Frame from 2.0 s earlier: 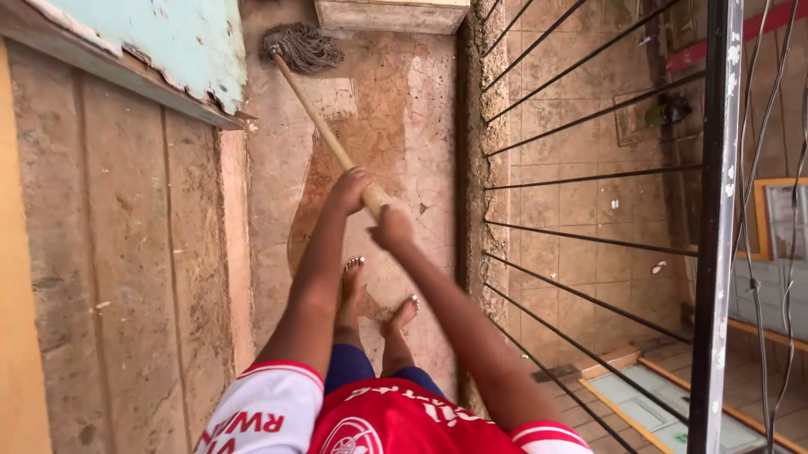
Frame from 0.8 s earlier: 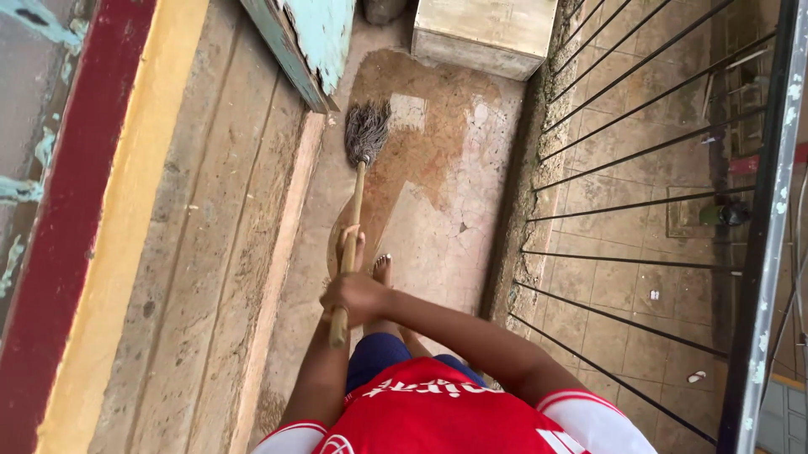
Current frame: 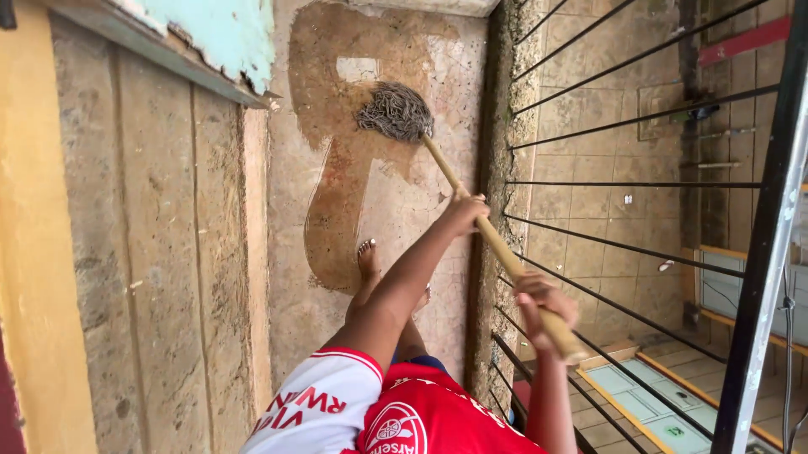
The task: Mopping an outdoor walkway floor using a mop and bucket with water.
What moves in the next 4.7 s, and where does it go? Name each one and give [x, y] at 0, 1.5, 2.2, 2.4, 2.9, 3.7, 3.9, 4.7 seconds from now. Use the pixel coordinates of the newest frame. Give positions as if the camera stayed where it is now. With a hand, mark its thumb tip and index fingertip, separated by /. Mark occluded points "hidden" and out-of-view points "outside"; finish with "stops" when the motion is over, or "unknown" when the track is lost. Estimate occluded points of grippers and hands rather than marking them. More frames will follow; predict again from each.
string mop with wooden handle: [452, 179] [310, 147] [443, 70] [507, 46] [485, 107] [374, 169] [373, 209] [509, 210]
left hand: [481, 227]/[482, 224] [324, 151]/[318, 158] [471, 85]/[456, 87] [521, 81]/[505, 79] [492, 140]/[491, 131] [388, 169]/[384, 164] [379, 199]/[376, 200] [516, 218]/[507, 215]
right hand: [519, 294]/[526, 305] [313, 100]/[319, 107] [550, 86]/[555, 94] [555, 99]/[558, 109] [538, 122]/[542, 129] [398, 195]/[403, 193] [417, 224]/[420, 226] [530, 280]/[539, 284]

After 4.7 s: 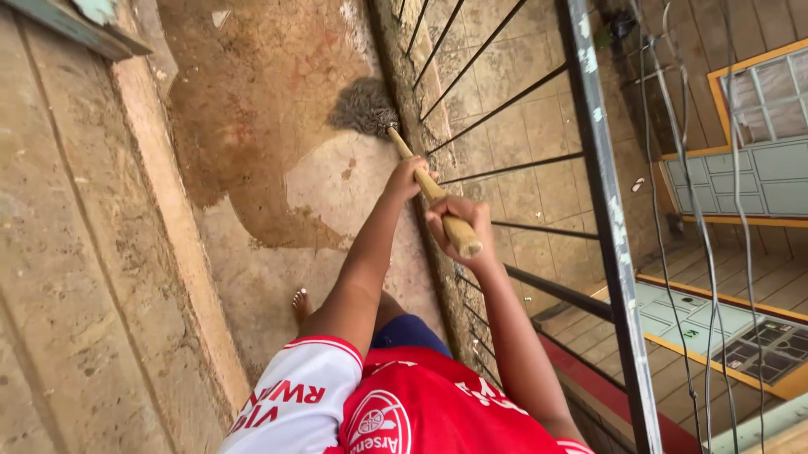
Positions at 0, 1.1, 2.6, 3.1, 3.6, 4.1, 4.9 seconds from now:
string mop with wooden handle: [410, 160] [182, 286] [234, 324] [332, 300] [450, 276] [448, 297] [398, 194]
left hand: [433, 173]/[424, 172] [235, 248]/[236, 260] [257, 291]/[254, 293] [368, 261]/[361, 261] [469, 265]/[465, 263] [462, 270]/[452, 276] [410, 219]/[402, 205]
right hand: [427, 218]/[437, 220] [206, 273]/[215, 280] [226, 333]/[238, 337] [408, 326]/[417, 334] [500, 332]/[503, 342] [512, 302]/[517, 321] [395, 289]/[405, 297]

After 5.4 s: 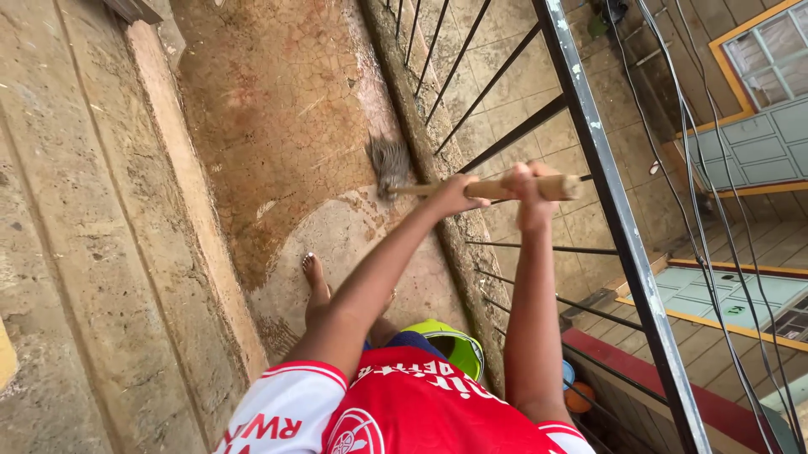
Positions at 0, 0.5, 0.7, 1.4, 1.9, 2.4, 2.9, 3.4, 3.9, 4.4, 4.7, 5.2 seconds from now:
string mop with wooden handle: [442, 189] [399, 201] [358, 217] [273, 235] [290, 119] [334, 5] [349, 77] [398, 156] [403, 220] [313, 239] [316, 233] [329, 208]
left hand: [487, 207]/[480, 199] [433, 191]/[431, 195] [393, 201]/[389, 199] [272, 229]/[272, 230] [297, 124]/[291, 121] [342, 58]/[348, 44] [372, 132]/[367, 109] [418, 194]/[419, 178] [414, 235]/[410, 225] [324, 228]/[326, 224] [324, 223]/[326, 221] [332, 198]/[336, 200]
right hand: [515, 170]/[517, 187] [470, 166]/[476, 180] [421, 165]/[426, 173] [306, 190]/[312, 196] [315, 105]/[325, 110] [327, 81]/[340, 81] [341, 157]/[350, 156] [418, 163]/[434, 175] [489, 178]/[494, 191] [305, 249]/[310, 236] [308, 241]/[308, 224] [328, 221]/[326, 203]

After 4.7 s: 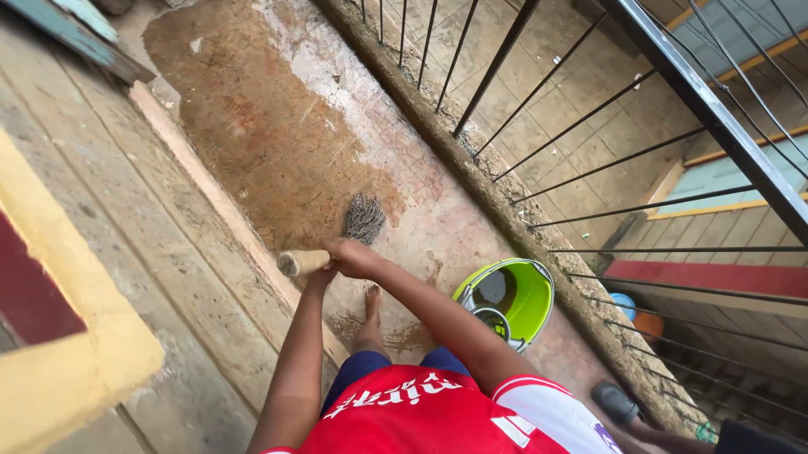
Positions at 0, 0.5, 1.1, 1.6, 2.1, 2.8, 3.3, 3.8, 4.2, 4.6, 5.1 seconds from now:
string mop with wooden handle: [328, 256] [332, 229] [312, 200] [280, 138] [298, 136] [268, 223] [247, 291] [301, 282] [330, 298] [373, 287] [406, 267]
left hand: [334, 245]/[335, 242] [333, 220]/[338, 220] [325, 229]/[311, 220] [327, 196]/[292, 182] [336, 183]/[320, 187] [284, 220]/[290, 220] [246, 298]/[251, 284] [319, 271]/[313, 268] [360, 265]/[350, 259] [385, 254]/[377, 253] [414, 254]/[387, 235]
right hand: [323, 266]/[317, 250] [333, 241]/[324, 225] [313, 211]/[309, 194] [234, 99]/[239, 78] [244, 87]/[271, 81] [339, 253]/[324, 221] [325, 269]/[317, 261] [353, 273]/[344, 257] [327, 383]/[291, 336] [329, 294]/[348, 288] [378, 201]/[397, 211]

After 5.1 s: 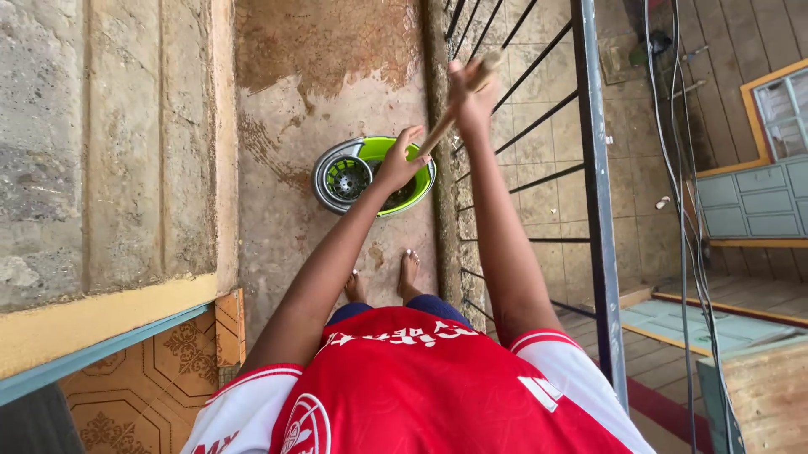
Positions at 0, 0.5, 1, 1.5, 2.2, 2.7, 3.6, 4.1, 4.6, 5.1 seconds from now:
string mop with wooden handle: [423, 149] [451, 144] [427, 134] [421, 142] [420, 109] [427, 122] [411, 130] [406, 139] [377, 110] [367, 125]
left hand: [431, 154]/[422, 124] [472, 144]/[464, 141] [449, 141]/[441, 136] [444, 139]/[443, 124] [447, 114]/[436, 106] [448, 134]/[439, 132] [426, 142]/[419, 137] [420, 153]/[416, 146] [390, 113]/[383, 107] [376, 133]/[370, 124]
right hand: [453, 59]/[460, 79] [541, 19]/[539, 52] [405, 104]/[426, 104] [396, 118]/[415, 114] [400, 69]/[414, 84] [401, 61]/[431, 87] [400, 82]/[416, 100] [395, 86]/[416, 104] [392, 156]/[404, 134] [359, 151]/[362, 146]

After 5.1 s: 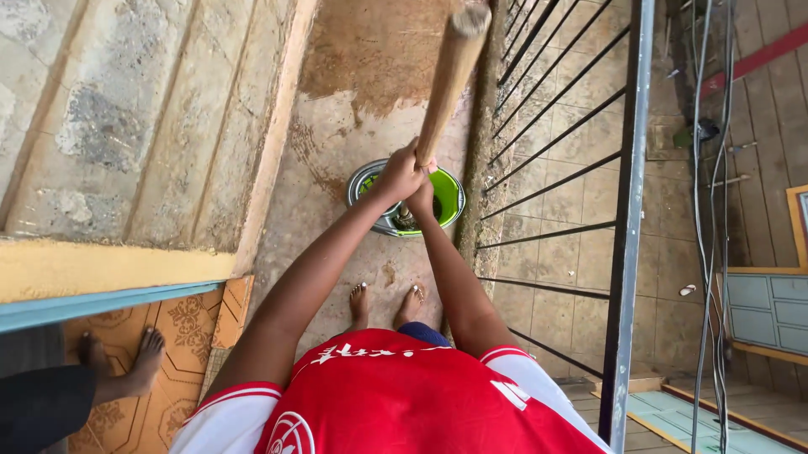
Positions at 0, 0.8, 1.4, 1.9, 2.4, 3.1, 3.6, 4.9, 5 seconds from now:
string mop with wooden handle: [422, 154] [415, 142] [370, 130] [374, 79] [380, 62] [385, 84] [425, 115] [427, 121] [432, 125]
left hand: [433, 165]/[430, 156] [425, 139]/[422, 127] [376, 91]/[377, 116] outside outside [416, 54]/[407, 69] [447, 134]/[439, 134] [442, 157]/[430, 146] [445, 154]/[431, 149]
right hand: [406, 175]/[409, 170] [399, 157]/[404, 149] [382, 189]/[388, 177] [399, 139]/[414, 130] [378, 110]/[396, 108] [434, 52]/[435, 49] [430, 33]/[437, 63] [455, 52]/[440, 56] [450, 48]/[451, 81]

